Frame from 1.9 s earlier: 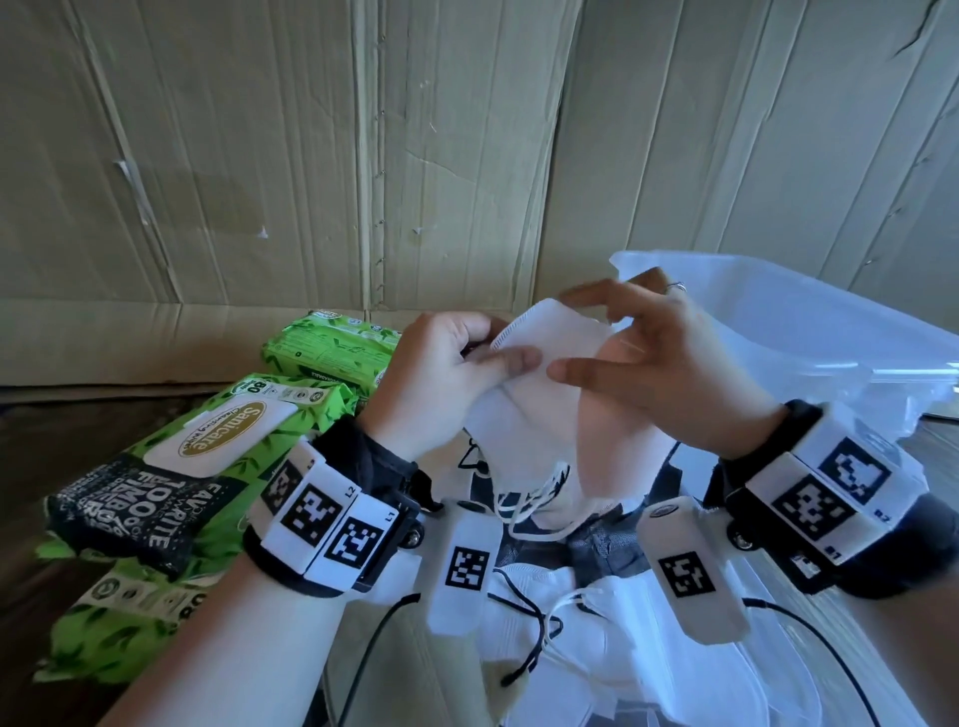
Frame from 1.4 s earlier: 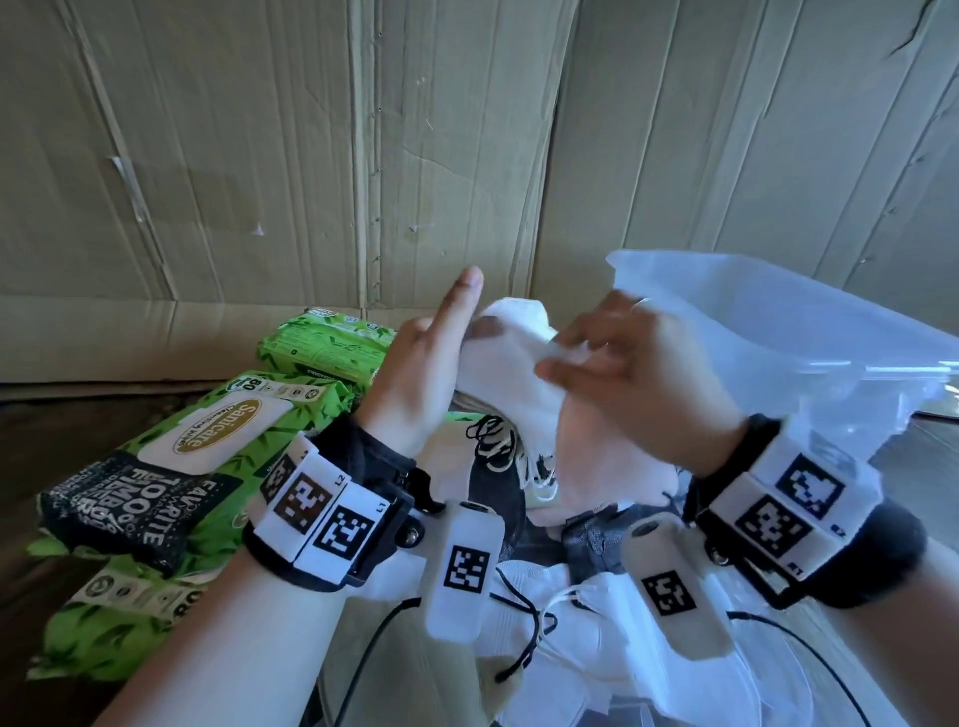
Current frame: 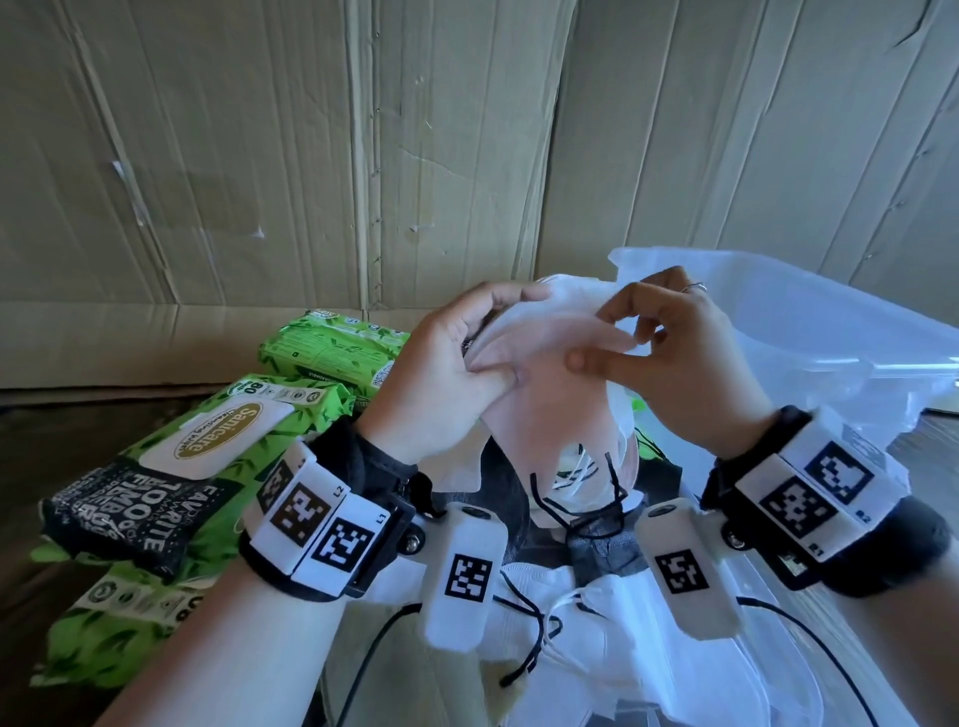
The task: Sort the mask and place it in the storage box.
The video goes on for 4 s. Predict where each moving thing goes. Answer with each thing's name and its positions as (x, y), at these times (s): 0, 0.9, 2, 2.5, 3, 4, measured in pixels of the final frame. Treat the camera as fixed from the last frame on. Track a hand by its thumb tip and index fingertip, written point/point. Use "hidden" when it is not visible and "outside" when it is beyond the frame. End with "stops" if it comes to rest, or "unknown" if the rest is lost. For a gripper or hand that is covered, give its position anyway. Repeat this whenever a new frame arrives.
stack of folded face masks: (551, 375) (552, 357) (391, 289) (390, 291) (394, 305) (401, 305)
pale pink face mask: hidden hidden (456, 455) (456, 454) (553, 391) (510, 517)
black face mask: (502, 487) (502, 487) (502, 487) (502, 487) (502, 487) (449, 489)
left hand: (530, 378)/(552, 297) (527, 329)/(518, 247) (349, 309)/(390, 257) (347, 303)/(389, 247) (354, 303)/(396, 257) (355, 303)/(398, 259)
right hand: (556, 361)/(591, 328) (556, 320)/(545, 322) (522, 479)/(427, 437) (472, 461)/(435, 466) (533, 355)/(554, 371) (477, 487)/(481, 484)

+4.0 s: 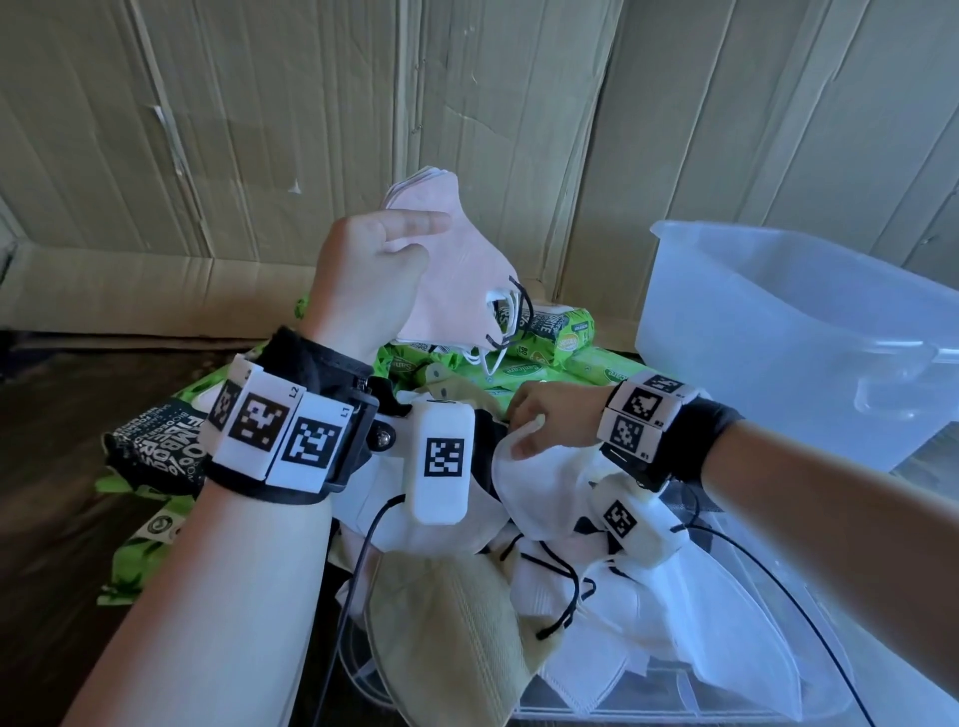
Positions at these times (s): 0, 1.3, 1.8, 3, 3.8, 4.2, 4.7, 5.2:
stack of folded face masks: (453, 262) (541, 286) (519, 267) (476, 206) (530, 213) (498, 205) (524, 248) (555, 266)
pale pink face mask: (542, 483) (616, 403) (662, 293) (582, 273) (603, 334) (585, 313) (559, 359) (541, 396)
black face mask: (489, 450) (553, 416) (577, 357) (532, 272) (526, 344) (520, 323) (592, 275) (610, 370)
left hand: (407, 258)/(453, 215) (598, 325)/(577, 324) (517, 322)/(554, 302) (505, 189)/(528, 239) (562, 317)/(575, 255) (538, 261)/(541, 242) (582, 258)/(560, 304) (572, 336)/(579, 337)
right hand: (511, 452)/(514, 449) (575, 359)/(573, 351) (675, 248)/(698, 250) (639, 239)/(673, 241) (584, 316)/(621, 239) (601, 311)/(646, 306) (560, 357)/(561, 344) (579, 320)/(610, 298)

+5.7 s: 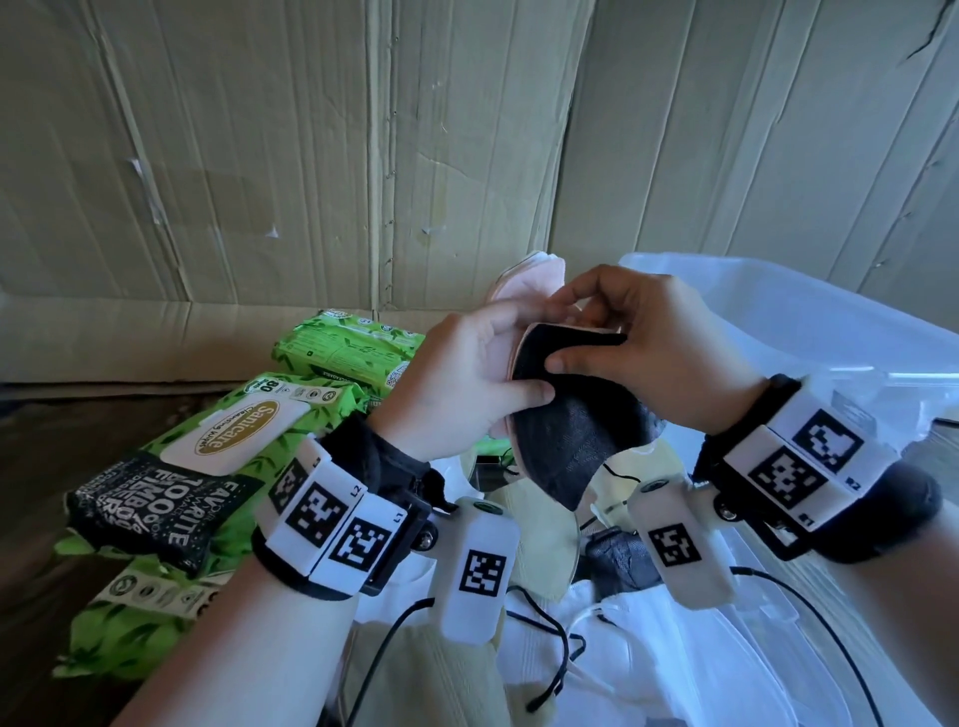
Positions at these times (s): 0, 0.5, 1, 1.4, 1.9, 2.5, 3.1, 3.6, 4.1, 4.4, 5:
stack of folded face masks: (524, 297) (534, 387) (541, 376) (553, 370) (553, 368) (562, 365) (555, 321) (450, 310) (364, 262) (366, 261) (482, 302)
black face mask: (577, 412) (625, 328) hidden hidden hidden hidden hidden hidden hidden hidden hidden
white face mask: (402, 585) (402, 585) (402, 585) (402, 585) (402, 585) (402, 585) (402, 585) (402, 585) (402, 585) (381, 560) (542, 435)
left hand: (561, 396)/(578, 322) (538, 356)/(548, 336) (518, 338)/(530, 352) (528, 335)/(570, 300) (530, 332)/(554, 299) (535, 346)/(548, 236) (534, 342)/(520, 248) (415, 329)/(452, 297) (327, 287)/(355, 235) (323, 286)/(356, 233) (455, 326)/(493, 293)
right hand: (540, 364)/(549, 311) (630, 290)/(686, 292) (565, 347)/(548, 340) (562, 322)/(588, 271) (572, 314)/(576, 292) (551, 322)/(559, 254) (543, 354)/(553, 310) (533, 404)/(527, 391) (393, 498)/(398, 416) (392, 506)/(381, 465) (625, 339)/(642, 307)

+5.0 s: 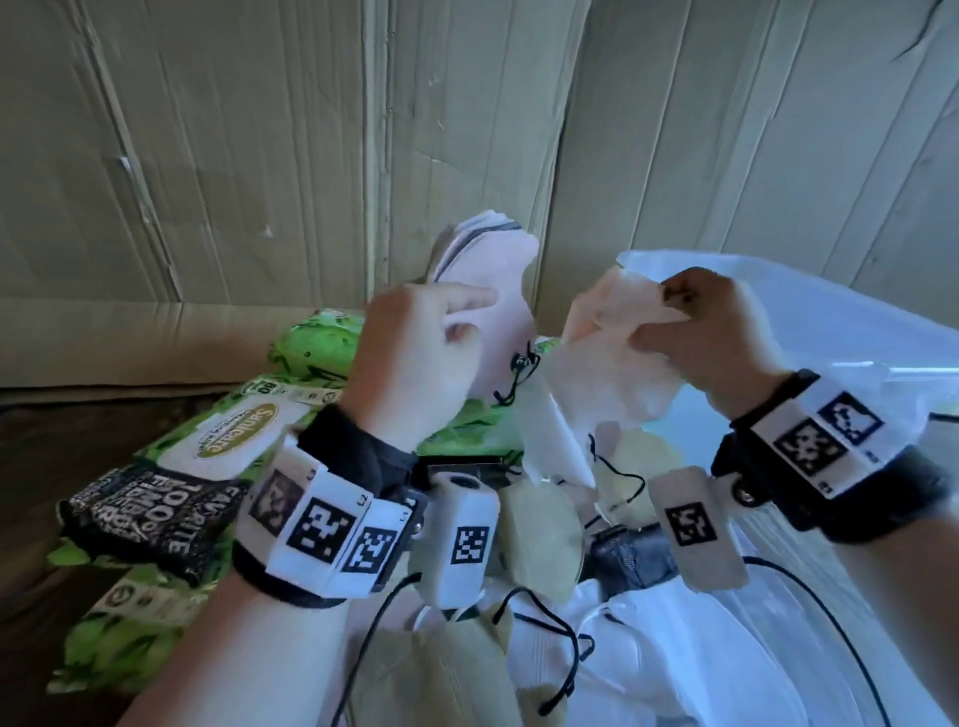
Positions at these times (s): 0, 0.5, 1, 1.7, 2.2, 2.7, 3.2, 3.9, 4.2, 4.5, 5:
stack of folded face masks: (487, 300) (543, 321) (547, 365) (545, 394) (540, 334) (535, 291) (535, 292) (502, 281) (523, 276) (536, 267) (524, 307)
beige face mask: hidden (601, 301) (578, 328) (598, 366) (681, 283) (607, 340) (601, 358) (563, 329) (585, 339) (598, 353) (618, 352)
white face mask: (551, 435) (617, 450) (648, 474) (632, 528) (632, 457) (657, 433) (644, 448) (644, 427) (640, 443) (635, 446) (620, 466)
left hand: (460, 324)/(498, 291) (640, 384)/(599, 338) (547, 381)/(552, 314) (569, 406)/(555, 311) (527, 358)/(542, 332) (563, 352)/(561, 333) (555, 362)/(552, 336) (541, 312)/(548, 317) (550, 353)/(544, 320) (553, 350)/(552, 315) (549, 358)/(547, 330)
right hand: (628, 336)/(645, 304) (654, 309)/(664, 237) (573, 366)/(608, 244) (570, 370)/(558, 286) (701, 251)/(724, 238) (596, 320)/(622, 269) (590, 336)/(635, 325) (600, 312)/(552, 333) (580, 317)/(606, 255) (593, 314)/(604, 291) (606, 335)/(611, 317)

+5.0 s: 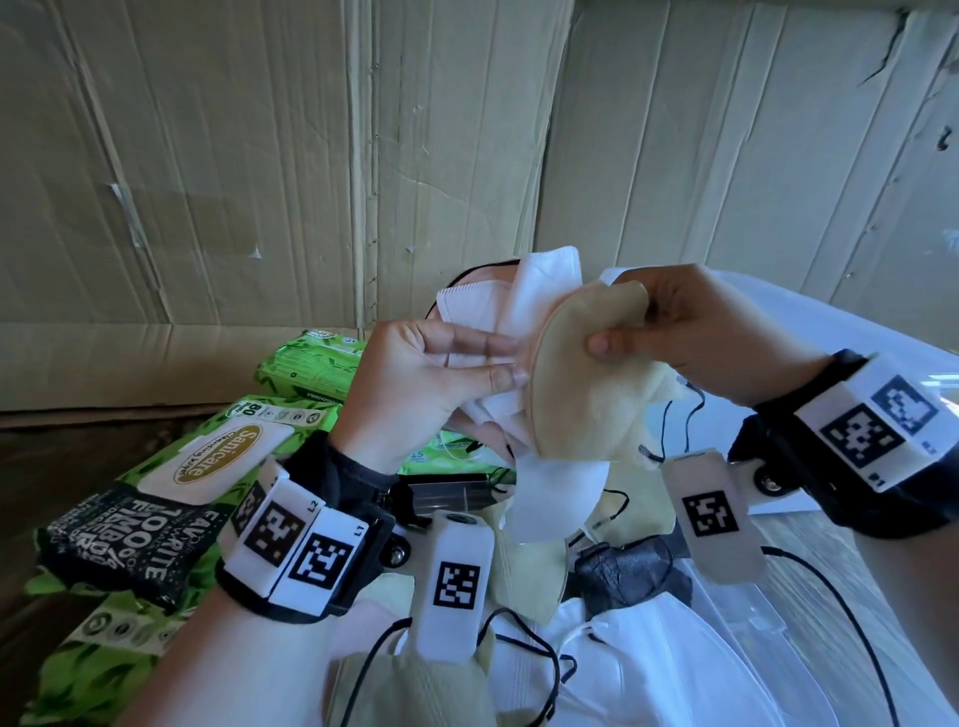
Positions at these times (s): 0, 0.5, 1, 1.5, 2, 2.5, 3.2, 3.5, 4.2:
stack of folded face masks: (498, 330) (507, 351) (474, 340) (504, 360) (522, 349) (521, 342) (556, 418) (559, 426) (558, 394)
beige face mask: (592, 372) (588, 403) (644, 385) (604, 457) (559, 419) (561, 423) hidden hidden hidden
white face mask: (554, 495) (544, 496) (544, 429) (530, 412) hidden hidden hidden hidden hidden
left hand: (523, 379)/(519, 352) (511, 390)/(517, 367) (478, 365)/(489, 330) (521, 351)/(520, 356) (510, 348)/(537, 379) (527, 342)/(529, 390) (546, 397)/(575, 379) (571, 406)/(578, 377) (539, 394)/(536, 310)
right hand: (578, 355)/(583, 338) (607, 362)/(580, 342) (660, 333)/(643, 331) (593, 403)/(589, 410) (553, 368)/(547, 293) (562, 382)/(597, 372) (546, 393)/(551, 367) (546, 382)/(573, 378) (564, 382)/(583, 365)

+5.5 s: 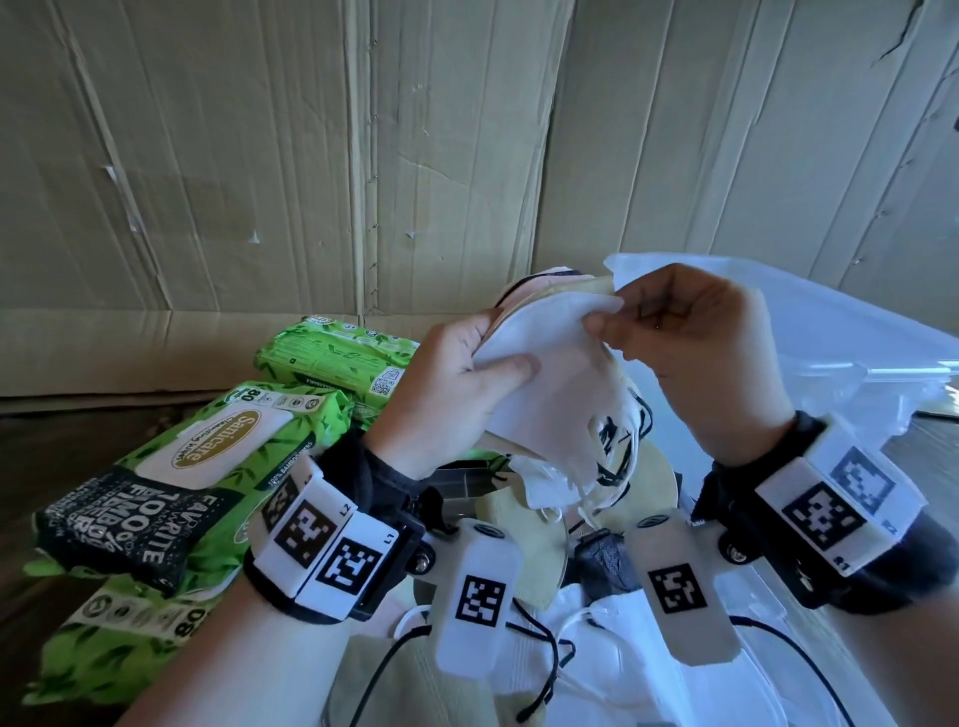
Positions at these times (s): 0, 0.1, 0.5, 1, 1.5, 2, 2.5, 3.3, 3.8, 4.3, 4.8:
stack of folded face masks: (557, 382) (559, 382) (568, 386) (573, 387) (557, 384) (571, 365) (565, 380) (406, 301) (395, 304) (379, 293) (476, 337)
khaki face mask with black loops: (412, 687) (412, 687) (412, 687) (412, 687) (412, 687) (412, 687) (412, 687) (412, 687) (412, 687) (370, 722) (565, 416)
left hand: (537, 359)/(563, 326) (542, 361)/(557, 271) (555, 363)/(571, 309) (556, 370)/(576, 298) (552, 362)/(568, 308) (538, 371)/(574, 302) (545, 362)/(517, 250) (353, 308)/(400, 273) (344, 299)/(390, 263) (330, 290)/(373, 249) (483, 322)/(488, 312)
right hand: (580, 324)/(611, 317) (584, 323)/(621, 320) (595, 309)/(624, 302) (575, 311)/(621, 294) (539, 363)/(558, 348) (571, 332)/(600, 261) (551, 322)/(557, 313) (502, 397)/(516, 375) unknown

